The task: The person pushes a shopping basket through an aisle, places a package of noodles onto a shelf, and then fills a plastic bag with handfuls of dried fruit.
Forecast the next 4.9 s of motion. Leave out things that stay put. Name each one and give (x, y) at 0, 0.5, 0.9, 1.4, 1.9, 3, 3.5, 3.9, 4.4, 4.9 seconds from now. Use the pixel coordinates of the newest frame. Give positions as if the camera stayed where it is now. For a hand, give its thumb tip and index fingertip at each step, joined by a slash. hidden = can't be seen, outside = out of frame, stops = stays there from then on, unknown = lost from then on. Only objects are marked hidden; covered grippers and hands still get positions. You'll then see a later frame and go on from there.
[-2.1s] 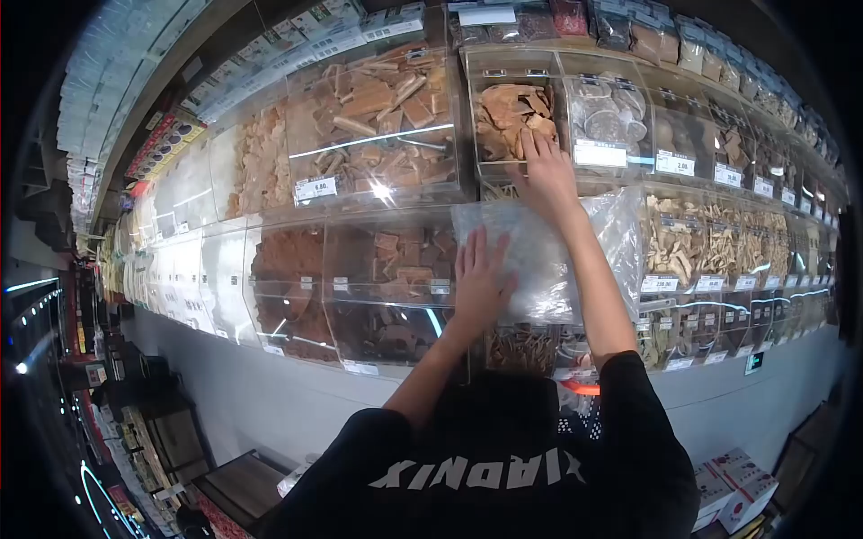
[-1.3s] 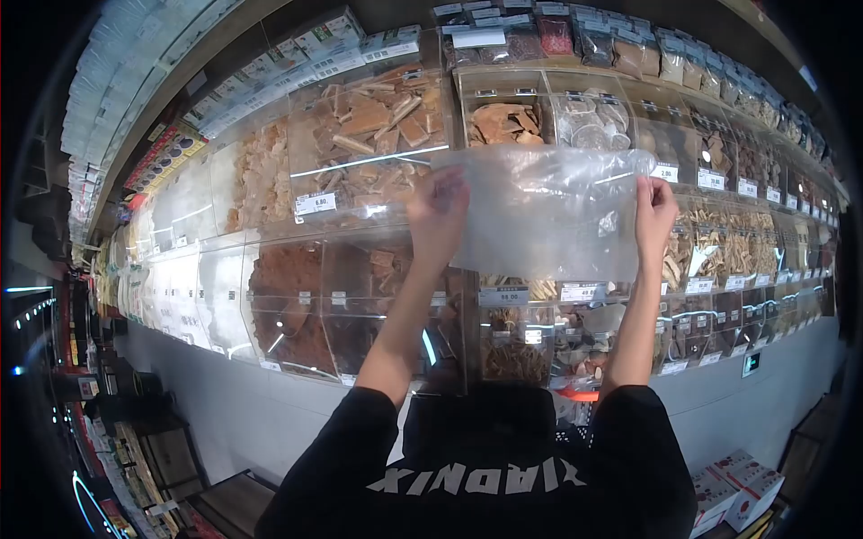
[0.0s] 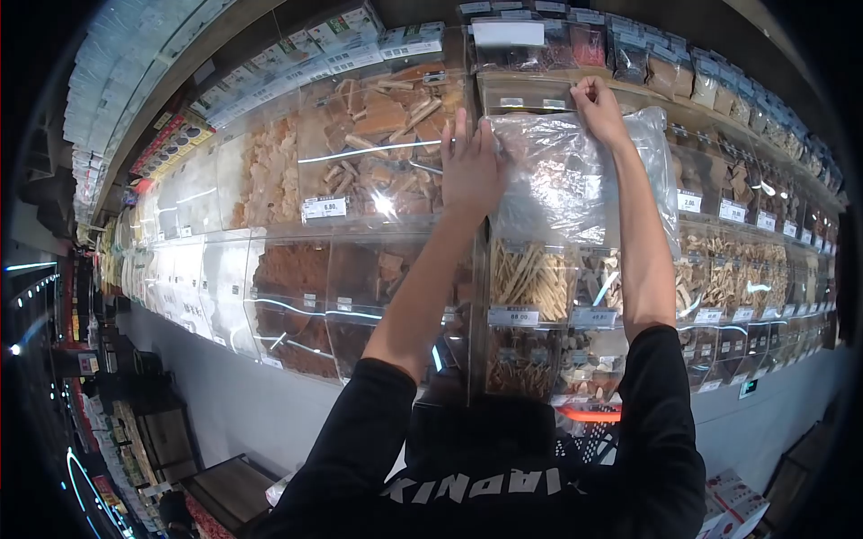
clear hinged bin lid with price label: (519, 57) (525, 151) (531, 156) (526, 163) (526, 163) hidden hidden hidden hidden hidden
black shopping basket with orange handle: (588, 439) (588, 439) (588, 439) (564, 453) (539, 461) (538, 533) (496, 521) (464, 527) (422, 516) (392, 509)
left hand: (504, 159)/(486, 124) (464, 151)/(455, 125) (505, 174)/(507, 153) (434, 402)/(432, 400) (396, 424)/(396, 423) (462, 534)/(462, 524) outside/(454, 536) outside outside outside
right hand: (573, 90)/(579, 91) (587, 116)/(580, 116) (580, 130)/(575, 123) (635, 388)/(637, 392) (618, 405)/(623, 408) (514, 504)/(515, 500) outside outside outside outside

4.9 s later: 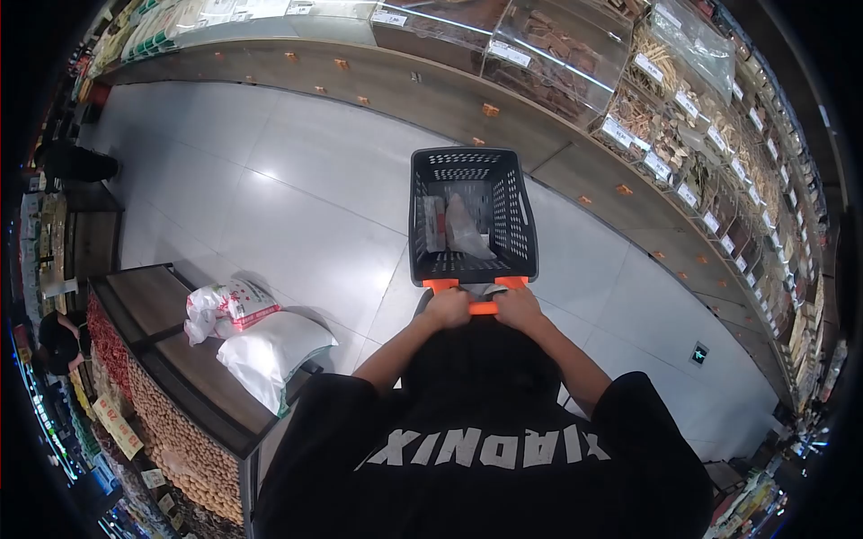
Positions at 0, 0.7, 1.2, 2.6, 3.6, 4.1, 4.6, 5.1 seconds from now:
black shopping basket with orange handle: (472, 218) (468, 175) (455, 146) (311, 85) (247, 74) (216, 76) (204, 74) (194, 69)
left hand: (468, 310)/(470, 307) (496, 264)/(492, 262) (497, 219)/(486, 222) (364, 112)/(357, 115) (287, 93)/(286, 101) (259, 83)/(260, 91) (239, 79)/(240, 85) (215, 78)/(215, 83)
right hand: (502, 316)/(505, 307) (519, 255)/(523, 247) (516, 203)/(513, 199) (378, 100)/(379, 97) (295, 76)/(300, 74) (266, 71)/(271, 66) (247, 70)/(250, 66) (222, 67)/(224, 65)

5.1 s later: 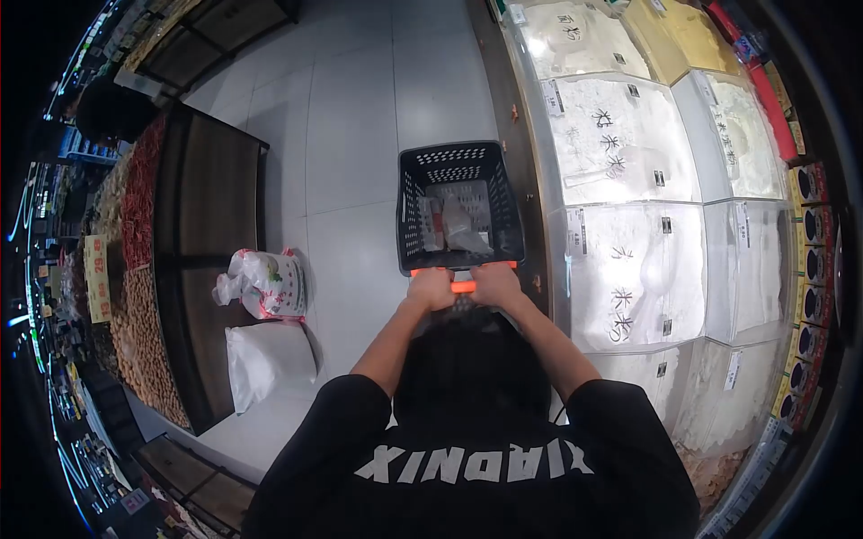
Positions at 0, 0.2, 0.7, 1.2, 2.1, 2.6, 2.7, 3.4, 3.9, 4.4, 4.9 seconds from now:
black shopping basket with orange handle: (460, 208) (456, 184) (442, 121) (442, 81) (446, 21) (431, 6) (427, 5) (421, 12) (424, 6) (435, 35) (435, 35)
gray noodle package with red label: (431, 222) (431, 222) (431, 222) (431, 222) (431, 222) (431, 222) (431, 222) (431, 222) (431, 222) (431, 222) (436, 68)
left hand: (455, 292)/(450, 285) (450, 265)/(448, 259) (436, 179)/(433, 175) (433, 119)/(429, 119) (435, 35)/(433, 37) (450, 6)/(446, 10) outside/(451, 4) outside outside (404, 44)/(402, 50) (415, 72)/(413, 77)
right hand: (476, 292)/(483, 278) (471, 265)/(478, 252) (456, 174)/(466, 166) (454, 121)/(462, 116) (451, 35)/(458, 32) (462, 7)/(466, 5) outside outside outside (454, 38)/(457, 40) (455, 70)/(461, 74)

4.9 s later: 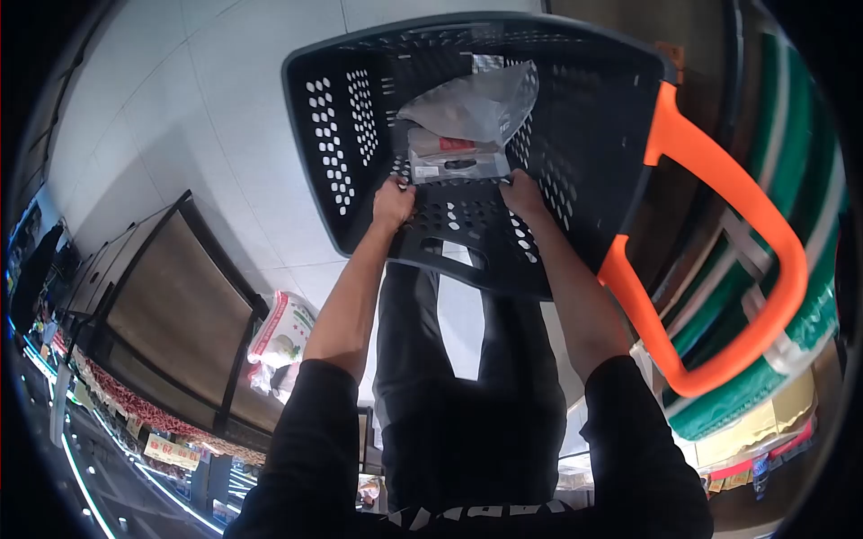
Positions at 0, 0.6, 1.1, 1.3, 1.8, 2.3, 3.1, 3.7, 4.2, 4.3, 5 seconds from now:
gray noodle package with red label: (457, 152) (456, 154) (452, 166) (454, 183) (484, 383) outside (746, 499) hidden (825, 390) (825, 387) hidden
left hand: (413, 184)/(407, 184) (426, 163)/(425, 170) (414, 182)/(412, 191) (403, 204)/(403, 215) outside unknown
right hand: (502, 184)/(512, 181) (500, 156)/(503, 161) (509, 179)/(506, 190) (521, 210)/(519, 225) (492, 443)/(476, 425) outside (711, 536)/(735, 514) (795, 449)/(801, 429) (800, 406)/(803, 413) (803, 394)/(809, 404) (813, 383)/(819, 394)

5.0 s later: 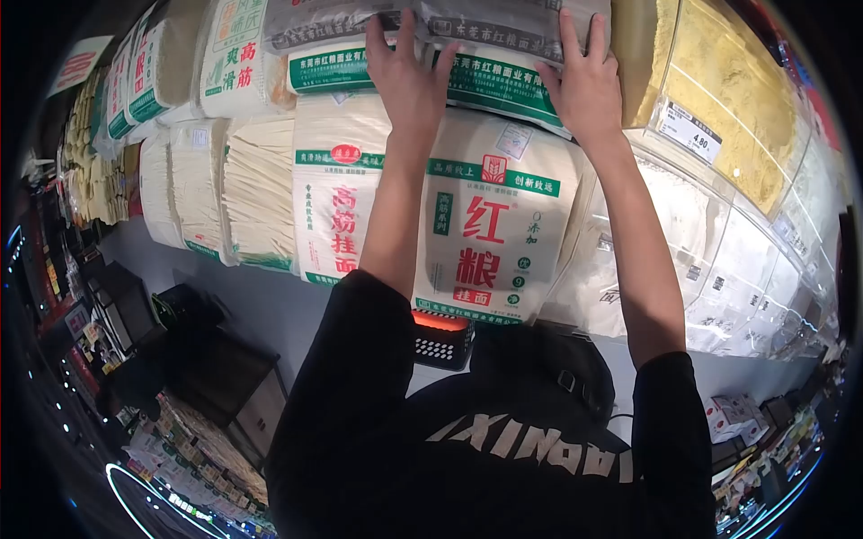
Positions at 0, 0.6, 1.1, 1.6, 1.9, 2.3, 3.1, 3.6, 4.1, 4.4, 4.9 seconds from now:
black shopping basket with orange handle: (441, 342) (421, 358) (468, 390) (512, 408) (520, 396) (521, 411) (566, 427) (573, 429) (587, 426) (610, 424) (647, 406)
gray noodle package with red label: (506, 24) (522, 86) stops
left hand: (460, 45)/(412, 14) (423, 313)/(427, 311) (496, 349)/(495, 351) (549, 405)/(543, 402) (557, 416)/(551, 412) (542, 435)/(539, 431) (514, 449)/(512, 448) (514, 442)/(512, 439) (535, 423)/(535, 419) (561, 417)/(562, 414) (589, 397)/(590, 392)
right hand: (542, 63)/(565, 14) (475, 324)/(461, 300) (556, 376)/(555, 360) (559, 398)/(546, 396) (573, 401)/(573, 396) (562, 431)/(563, 427) (528, 461)/(531, 454) (523, 454)/(525, 446) (536, 435)/(538, 431) (560, 433)/(561, 429) (588, 418)/(588, 412)

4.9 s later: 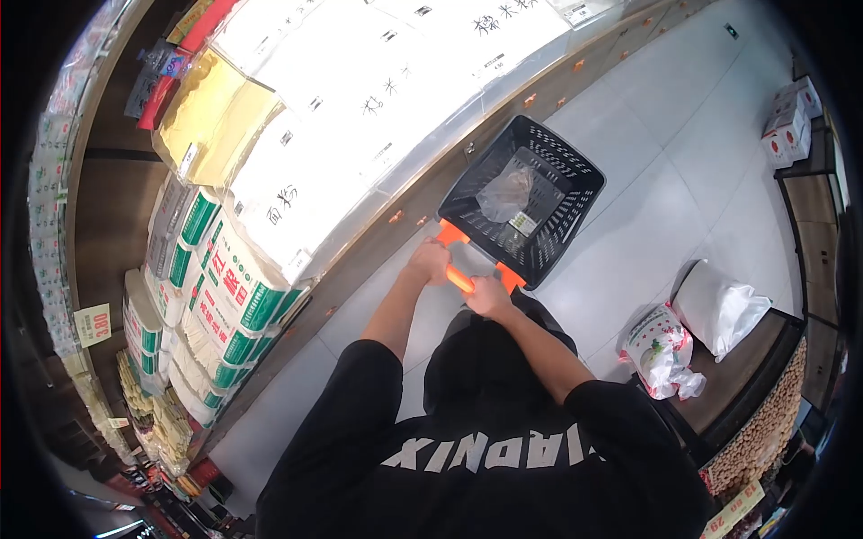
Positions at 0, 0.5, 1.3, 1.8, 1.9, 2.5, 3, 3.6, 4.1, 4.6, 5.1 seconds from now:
black shopping basket with orange handle: (522, 201) (550, 146) (626, 94) (655, 72) (658, 69) (672, 41) (692, 34) (709, 25) (715, 12) (723, 8) (731, 6)
left hand: (446, 273)/(443, 269) (482, 195)/(482, 192) (574, 117)/(573, 117) (614, 87)/(612, 87) (619, 85)/(616, 84) (650, 53)/(646, 54) (673, 44)/(669, 44) (692, 28)/(690, 30) (708, 15)/(706, 16) (715, 9)/(713, 10) (724, 7)/(721, 7)
right hand: (466, 289)/(473, 287) (501, 221)/(507, 223) (596, 137)/(602, 142) (635, 106)/(640, 112) (639, 101)/(645, 108) (667, 75)/(669, 78) (690, 58)/(693, 65) (707, 42)/(709, 49) (718, 30)/(721, 36) (726, 22)/(729, 27) (735, 17)/(737, 22)

